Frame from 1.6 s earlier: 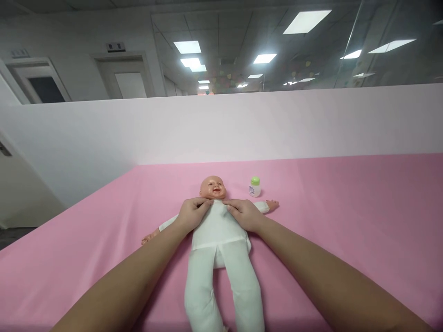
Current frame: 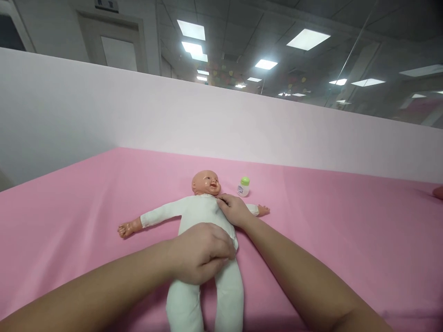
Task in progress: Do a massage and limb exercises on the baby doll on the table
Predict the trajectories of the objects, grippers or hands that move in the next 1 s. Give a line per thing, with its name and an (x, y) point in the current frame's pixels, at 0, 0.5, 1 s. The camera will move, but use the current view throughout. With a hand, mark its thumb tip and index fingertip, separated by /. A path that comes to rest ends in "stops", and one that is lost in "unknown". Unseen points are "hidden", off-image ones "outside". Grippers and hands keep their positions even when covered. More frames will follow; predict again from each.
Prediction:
right hand: (218, 200)/(214, 200) (218, 201)/(213, 199) (206, 224)/(199, 225)

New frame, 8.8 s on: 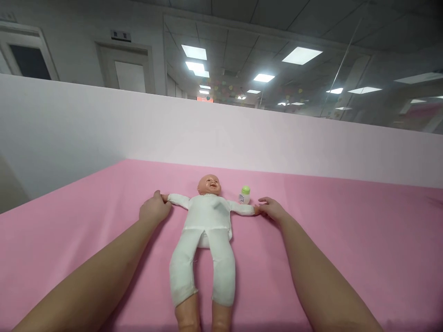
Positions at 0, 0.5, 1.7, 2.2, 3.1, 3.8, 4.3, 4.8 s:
left hand: (169, 201)/(161, 194) (163, 196)/(154, 188) (164, 198)/(161, 196) stops
right hand: (258, 209)/(259, 202) (258, 204)/(258, 209) (255, 204)/(257, 204) (254, 203)/(257, 204) (251, 204)/(254, 207) (254, 206)/(252, 207) (252, 203)/(251, 209) (252, 207)/(250, 207)

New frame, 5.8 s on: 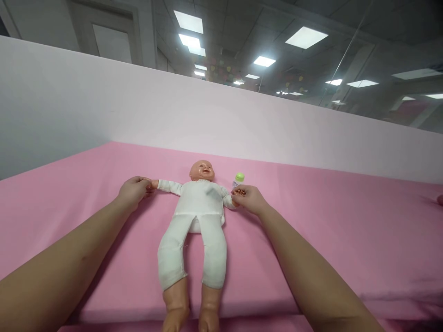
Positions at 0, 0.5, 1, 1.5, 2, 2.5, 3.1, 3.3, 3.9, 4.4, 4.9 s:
right hand: (234, 198)/(233, 196) (230, 202)/(230, 202) (230, 201)/(229, 205) (234, 193)/(235, 197) (254, 185)/(254, 187) (248, 186)/(249, 190) (249, 191)/(249, 189) (249, 188)/(248, 187) (247, 186)/(247, 191) (247, 190)/(246, 186) (246, 189)/(246, 191)

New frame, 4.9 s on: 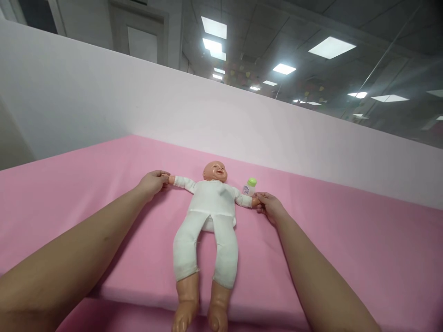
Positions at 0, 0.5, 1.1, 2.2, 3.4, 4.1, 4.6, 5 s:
right hand: (256, 194)/(255, 196) (256, 194)/(258, 199) (256, 196)/(255, 196) (257, 193)/(257, 197) (256, 195)/(255, 195) (255, 193)/(253, 194) (253, 193)/(253, 199) (262, 187)/(256, 201)

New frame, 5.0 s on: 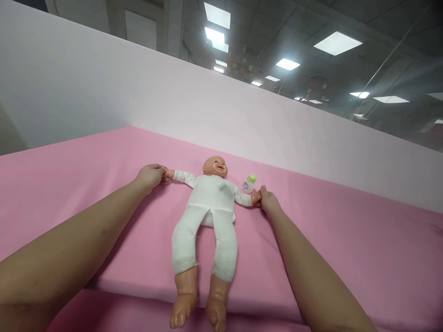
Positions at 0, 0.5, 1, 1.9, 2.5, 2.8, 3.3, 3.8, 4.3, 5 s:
right hand: (261, 184)/(255, 197) (253, 192)/(251, 192) (253, 189)/(252, 195) (252, 196)/(250, 193) (251, 191)/(250, 196) (253, 191)/(249, 195) (252, 199)/(249, 196) (250, 199)/(250, 198) (252, 194)/(250, 197) (252, 199)/(251, 197)

